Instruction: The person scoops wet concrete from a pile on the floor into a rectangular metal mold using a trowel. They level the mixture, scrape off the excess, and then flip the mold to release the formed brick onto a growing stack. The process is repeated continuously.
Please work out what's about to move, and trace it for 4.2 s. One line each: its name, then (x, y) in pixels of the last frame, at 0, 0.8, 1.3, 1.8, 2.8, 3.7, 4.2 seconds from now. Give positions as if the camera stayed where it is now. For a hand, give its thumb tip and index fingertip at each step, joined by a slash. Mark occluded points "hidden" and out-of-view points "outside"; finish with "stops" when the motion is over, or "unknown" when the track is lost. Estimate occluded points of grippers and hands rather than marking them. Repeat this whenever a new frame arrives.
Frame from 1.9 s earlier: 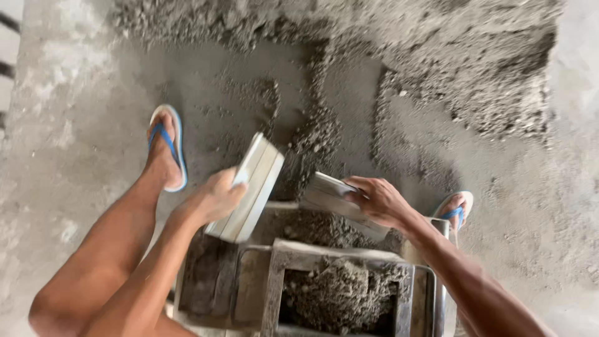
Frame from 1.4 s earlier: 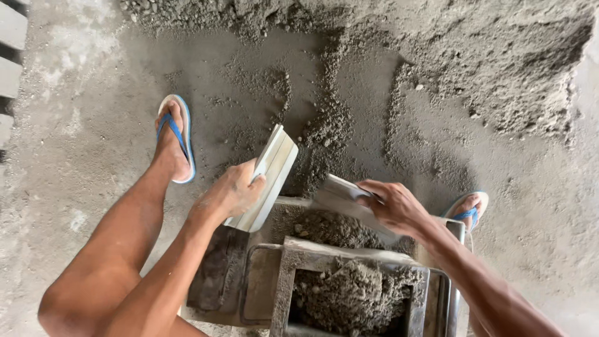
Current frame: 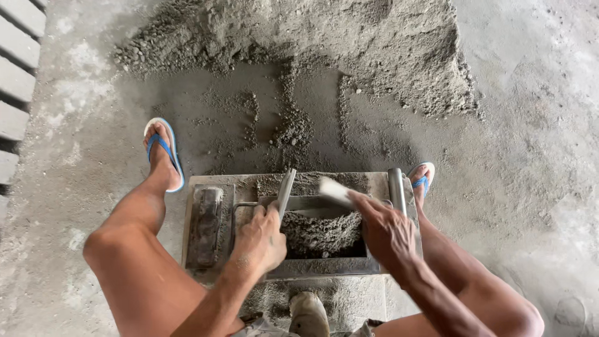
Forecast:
pale ridged rectangular scraper: (285, 197) (248, 87) (267, 108) (224, 165) (297, 109) (277, 150) (284, 138)
pale rectangular scraper: (341, 195) (324, 101) (288, 111) (331, 159) (313, 111) (307, 150) (323, 127)
left hand: (281, 237)/(278, 212) (246, 108)/(244, 100) (259, 117)/(260, 109) (160, 121)/(152, 128) (287, 116)/(292, 111) (278, 157)/(272, 168) (287, 151)/(278, 161)
right hand: (362, 215)/(345, 203) (340, 112)/(335, 110) (302, 113)/(297, 110) (336, 163)/(343, 167) (325, 120)/(316, 113) (304, 159)/(307, 162) (321, 134)/(321, 136)

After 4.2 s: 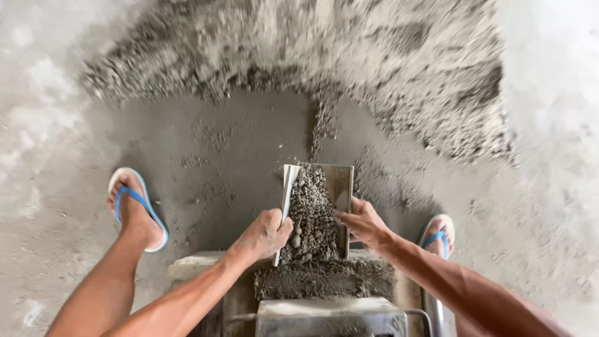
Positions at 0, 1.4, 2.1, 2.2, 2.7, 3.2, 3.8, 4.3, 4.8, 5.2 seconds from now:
pale ridged rectangular scraper: (287, 211) (258, 276) (225, 276) (226, 276) (248, 317) outside outside (205, 319) (289, 252) (240, 256)
pale rectangular scraper: (339, 208) (354, 260) (294, 265) (286, 265) (329, 289) outside outside (422, 278) (353, 253) (346, 272)
left hand: (290, 229)/(279, 240) (264, 299)/(253, 284) (221, 294)/(214, 296) (220, 296)/(214, 301) outside/(245, 328) outside outside (200, 328)/(194, 305) (276, 271)/(277, 255) (229, 263)/(229, 264)
right hand: (336, 219)/(335, 218) (371, 260)/(364, 245) (309, 262)/(296, 252) (309, 265)/(299, 256) (335, 299)/(335, 289) outside outside (442, 289)/(441, 291) (363, 256)/(364, 253) (357, 267)/(353, 262)

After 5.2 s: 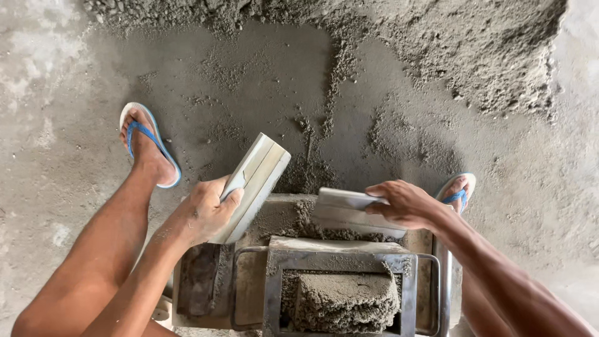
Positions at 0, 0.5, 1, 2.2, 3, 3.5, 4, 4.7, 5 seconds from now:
pale ridged rectangular scraper: (251, 189) (245, 189) (246, 194) (344, 237) (305, 238) (332, 241) (227, 217) (292, 136) (292, 136)
pale rectangular scraper: (358, 213) (323, 203) (340, 214) outside (373, 258) (341, 295) (451, 258) (338, 144) (338, 144)
left hand: (239, 194)/(240, 197) (236, 197)/(229, 214) (234, 214)/(233, 229) (326, 326)/(362, 308) outside/(305, 322) outside/(349, 317) (227, 263)/(223, 261) (266, 200)/(262, 205) (243, 262)/(240, 263)
right hand: (369, 208)/(366, 204) (339, 201)/(329, 194) (353, 221)/(348, 215) outside outside/(414, 336) outside (459, 294)/(457, 290) (467, 230)/(458, 221) (449, 309)/(443, 293)

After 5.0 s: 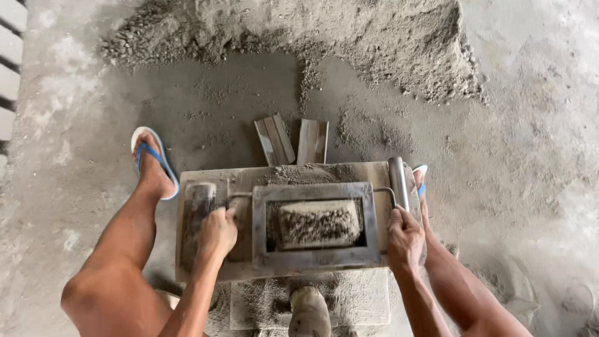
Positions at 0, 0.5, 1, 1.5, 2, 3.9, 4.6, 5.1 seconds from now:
wooden press block with handle: hidden hidden outside outside (306, 227) (301, 245) (307, 233) (313, 237)
steel pipe: (402, 206) (402, 206) (402, 206) (402, 206) (402, 223) (383, 249) (338, 269) (348, 291)
left hand: (232, 217)/(230, 225) (93, 232)/(104, 238) (166, 331)/(154, 318) outside (344, 243)/(328, 214) (285, 269)/(281, 209) (292, 267)/(283, 203) (290, 269)/(283, 202)
right hand: (396, 220)/(394, 215) (225, 193)/(221, 185) (102, 335)/(103, 322) (47, 272)/(78, 276) (397, 212)/(411, 206) (374, 242)/(358, 263) (334, 252)/(326, 279) (349, 281)/(339, 308)

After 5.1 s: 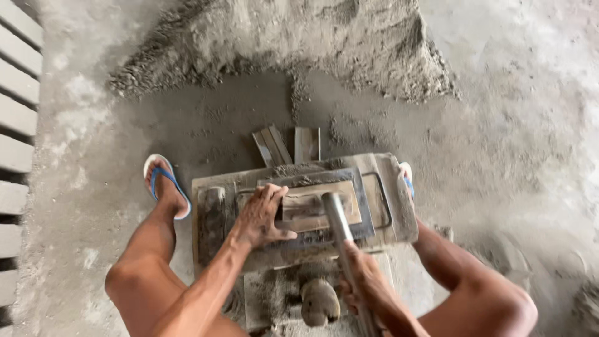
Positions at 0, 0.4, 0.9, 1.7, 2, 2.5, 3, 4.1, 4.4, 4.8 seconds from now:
wooden press block with handle: (313, 207) (318, 194) (277, 182) outside outside hidden hidden hidden hidden hidden
steel pipe: (350, 262) (388, 224) (347, 189) (382, 207) (395, 214) stops
flat metal trowel blade: hidden hidden hidden hidden hidden hidden hidden hidden (527, 283) (516, 333)
left hand: (297, 244)/(285, 190) (337, 221)/(324, 181) (309, 200)/(292, 179) outside (140, 263)/(135, 258) (340, 192)/(339, 173) (394, 195)/(372, 165) (570, 226)/(537, 223) outside/(566, 251) outside/(579, 281)
right hand: (347, 245)/(342, 270) (397, 203)/(392, 216) (345, 175)/(332, 156) (153, 336)/(129, 331) (135, 276)/(111, 266) (351, 183)/(361, 164) (416, 161)/(424, 146) (463, 241)/(458, 244) (531, 287)/(534, 291) outside

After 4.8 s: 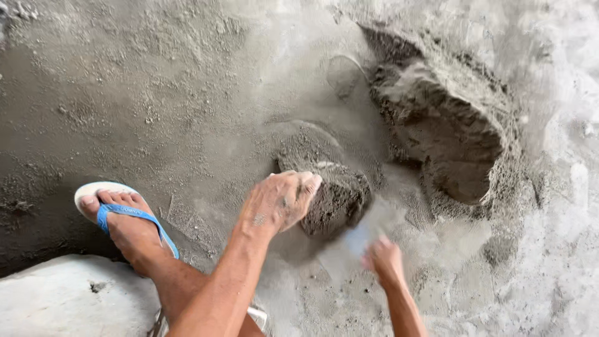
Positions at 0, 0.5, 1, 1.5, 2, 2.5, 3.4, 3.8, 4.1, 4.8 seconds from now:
flat metal trowel blade: (351, 239) (324, 196) (310, 191) outside outside outside outside outside outside outside
left hand: (318, 182)/(307, 203) (281, 176)/(281, 173) (157, 222)/(184, 202) unknown
right hand: (369, 250)/(367, 249) (332, 216)/(340, 209) (314, 214)/(322, 202) outside outside outside outside outside outside outside

